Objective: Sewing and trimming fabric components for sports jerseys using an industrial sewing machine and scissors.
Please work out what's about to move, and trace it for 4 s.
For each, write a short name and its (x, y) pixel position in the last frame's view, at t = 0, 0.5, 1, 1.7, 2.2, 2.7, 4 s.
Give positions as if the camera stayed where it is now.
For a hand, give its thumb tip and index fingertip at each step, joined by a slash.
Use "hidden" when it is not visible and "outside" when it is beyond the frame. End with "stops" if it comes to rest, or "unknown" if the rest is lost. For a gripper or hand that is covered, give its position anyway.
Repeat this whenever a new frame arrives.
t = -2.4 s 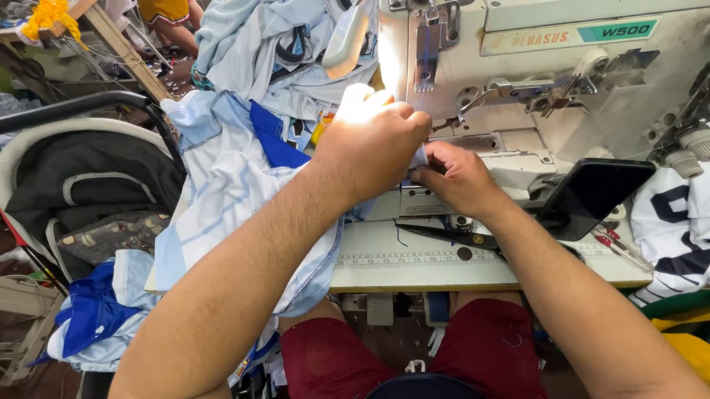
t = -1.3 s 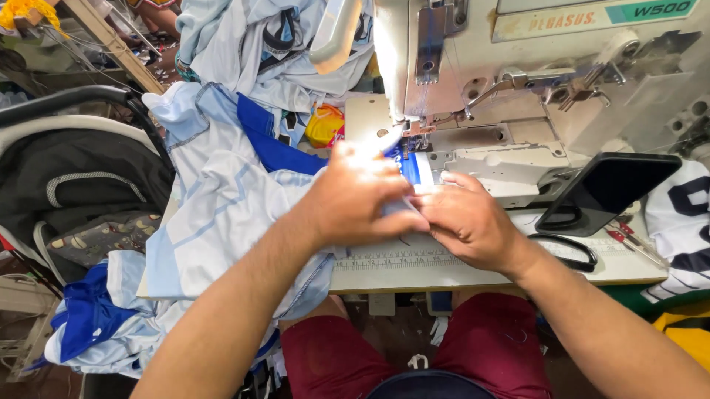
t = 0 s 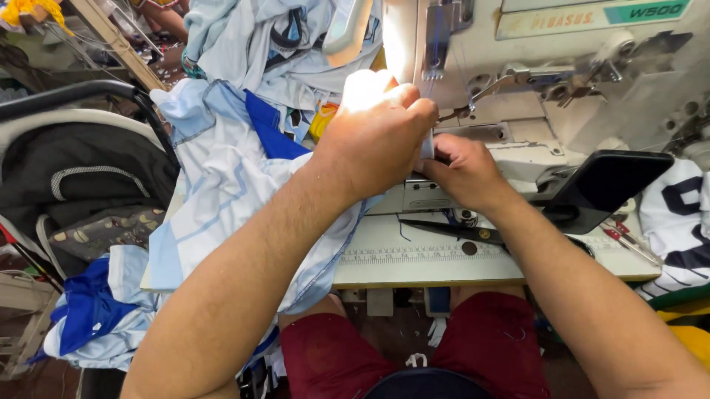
light blue and white jersey with royal blue collar: (238, 183) (242, 183) (249, 175) (240, 183) (236, 184) (243, 181) (248, 194)
left hand: (408, 142)/(408, 135) (411, 186)/(404, 201) (401, 194)/(395, 179) (415, 136)/(420, 128) (418, 188)/(414, 183) (405, 189)/(397, 179) (408, 229)/(391, 219)
right hand: (413, 162)/(418, 165) (422, 183)/(429, 199) (424, 218)/(418, 216) (408, 171)/(418, 156) (415, 186)/(420, 189) (422, 215)/(420, 210) (432, 230)/(422, 214)

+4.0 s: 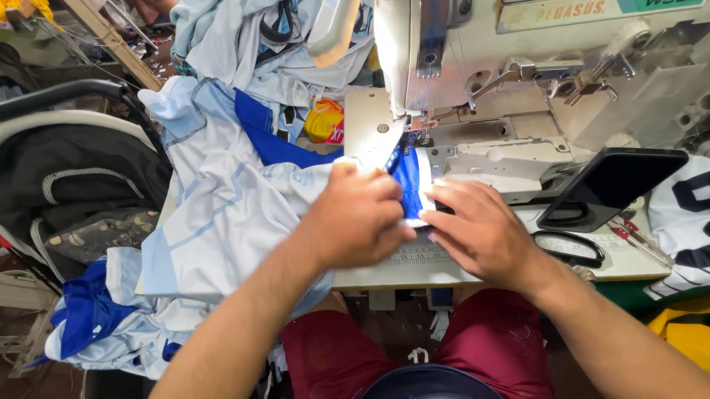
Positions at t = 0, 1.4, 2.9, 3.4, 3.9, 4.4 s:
large black scissors with cloth-wrapped handle: (538, 244) (499, 276) (502, 281) (481, 268) (477, 265) (508, 258)
left hand: (407, 232)/(389, 222) (402, 200)/(409, 206) (386, 162)/(375, 165) (382, 163)/(388, 174) (383, 167)/(383, 183) (387, 180)/(381, 168)
right hand: (431, 232)/(421, 216) (571, 320)/(543, 284) (579, 328)/(545, 296) (560, 310)/(515, 281) (542, 312)/(521, 280) (566, 300)/(542, 286)

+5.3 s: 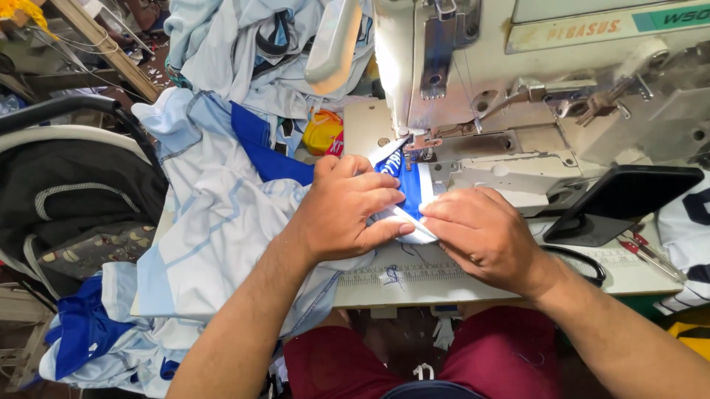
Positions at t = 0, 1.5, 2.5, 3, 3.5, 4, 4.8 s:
light blue and white jersey with royal blue collar: (231, 205) (241, 192) (224, 217) (224, 218) (222, 214) (222, 208) (211, 193)
left hand: (409, 227)/(402, 202) (412, 215)/(400, 182) (409, 200)/(395, 174) (406, 198)/(394, 173) (407, 204)/(395, 175) (381, 182)/(388, 156) (342, 73)/(322, 43)
right hand: (430, 232)/(424, 227) (438, 202)/(441, 201) unknown

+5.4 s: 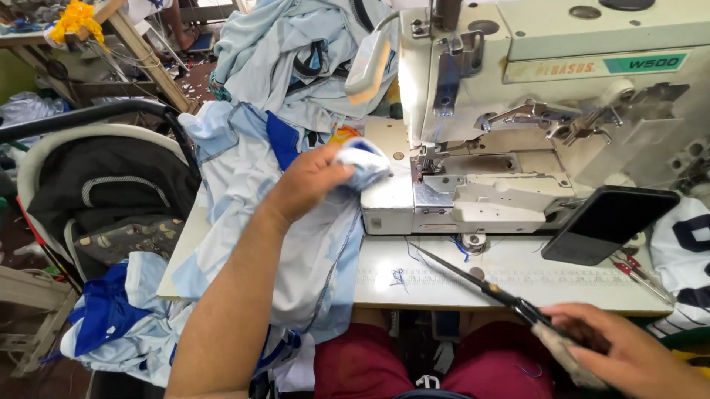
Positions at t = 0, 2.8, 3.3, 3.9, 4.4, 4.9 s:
light blue and white jersey with royal blue collar: (250, 199) (282, 246) (322, 295) (264, 191) (288, 206) (299, 201)
large black scissors with cloth-wrapped handle: (505, 297) (467, 287) stops
right hand: (572, 352)/(544, 316) (428, 209)/(418, 175) (311, 222)/(309, 191) (306, 300)/(320, 287) (349, 290)/(346, 211) (427, 237)/(428, 215)

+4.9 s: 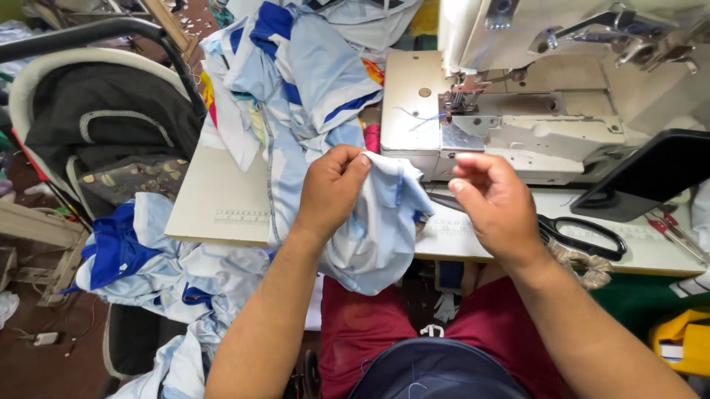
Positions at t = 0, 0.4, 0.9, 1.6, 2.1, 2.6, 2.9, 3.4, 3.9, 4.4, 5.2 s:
light blue and white jersey with royal blue collar: (316, 139) (322, 136) (322, 135) (317, 137) (320, 133) (319, 136) (320, 136) (319, 134) (314, 135) (308, 136) (297, 108)
left hand: (362, 159)/(371, 157) (392, 163)/(386, 182) (407, 262)/(429, 247) (352, 231)/(351, 187) (426, 199)/(431, 199) (438, 213)/(435, 188) (427, 203)/(436, 192) (428, 212)/(433, 186) (427, 215)/(432, 217) (393, 232)/(392, 235) (407, 163)/(406, 141)
right hand: (453, 184)/(457, 160) (400, 219)/(393, 193) (454, 246)/(439, 237) (454, 196)/(449, 188) (481, 190)/(478, 192) (452, 201)/(458, 179) (450, 218)/(448, 203) (446, 220)/(450, 206) (445, 227)/(442, 215) (425, 239)/(414, 226) (419, 128)/(394, 113)

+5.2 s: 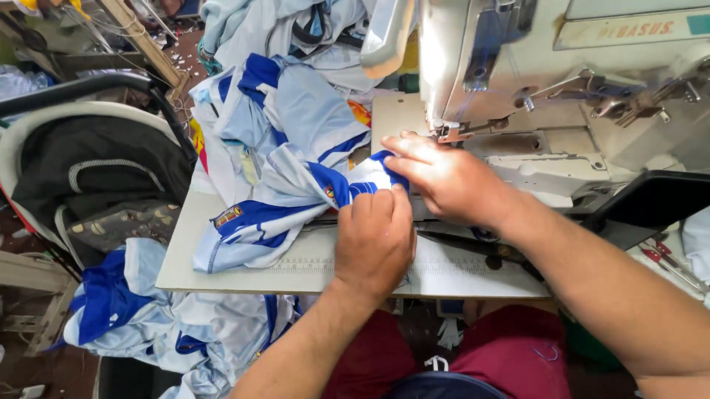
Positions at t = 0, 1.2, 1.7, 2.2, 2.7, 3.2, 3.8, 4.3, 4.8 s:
light blue and white jersey with royal blue collar: (288, 161) (305, 135) (296, 129) (298, 170) (301, 170) (314, 161) (314, 155) (316, 175) (316, 171)
left hand: (401, 210)/(399, 188) (444, 123)/(445, 106) (394, 155)/(400, 139) (434, 161)/(459, 151) (449, 141)/(457, 144) (422, 136)/(419, 137) (425, 121)/(420, 119) (250, 163)/(257, 152) (374, 219)/(370, 214)
right hand: (411, 173)/(386, 160) (458, 182)/(450, 180) (458, 182)/(450, 174) (452, 159)/(457, 151) (454, 163)/(461, 163) (459, 235)/(454, 236) (456, 226)/(461, 229) (464, 224)/(455, 218) (459, 211)/(447, 211)

